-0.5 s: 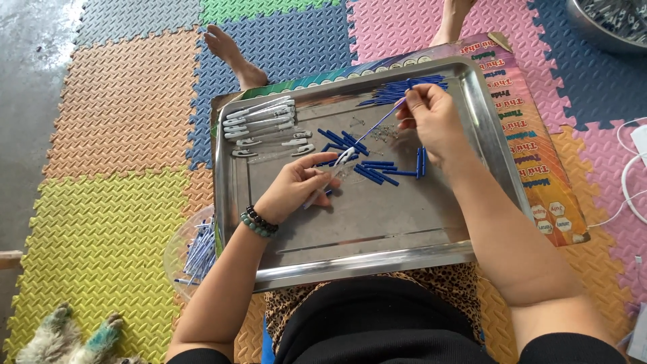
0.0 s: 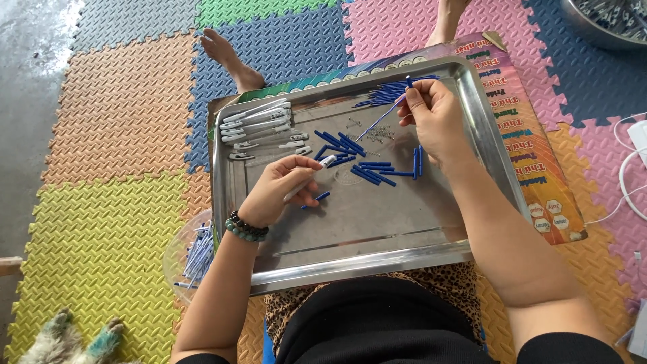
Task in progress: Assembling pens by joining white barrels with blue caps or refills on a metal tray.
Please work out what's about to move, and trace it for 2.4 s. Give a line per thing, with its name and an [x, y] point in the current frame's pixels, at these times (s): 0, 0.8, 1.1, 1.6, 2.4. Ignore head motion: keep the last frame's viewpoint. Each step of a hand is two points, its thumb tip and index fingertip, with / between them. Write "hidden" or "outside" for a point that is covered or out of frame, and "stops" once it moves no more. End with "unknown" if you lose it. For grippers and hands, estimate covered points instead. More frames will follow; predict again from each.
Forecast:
white pen barrel: [311, 176] [333, 172] [332, 162] [335, 161] [325, 157]
thin blue ink refill: [381, 118] [366, 134] hidden hidden hidden
short blue pen cap tube: [409, 83] [382, 110] [366, 116] [363, 121] [359, 137]
left hand: [309, 172]/[316, 166] [325, 183]/[333, 168] [324, 175]/[331, 160] [328, 174]/[335, 157] [314, 166]/[323, 155]
right hand: [410, 88]/[407, 91] [388, 103]/[387, 104] [366, 124]/[368, 119] [363, 124]/[371, 102] [371, 130]/[370, 130]

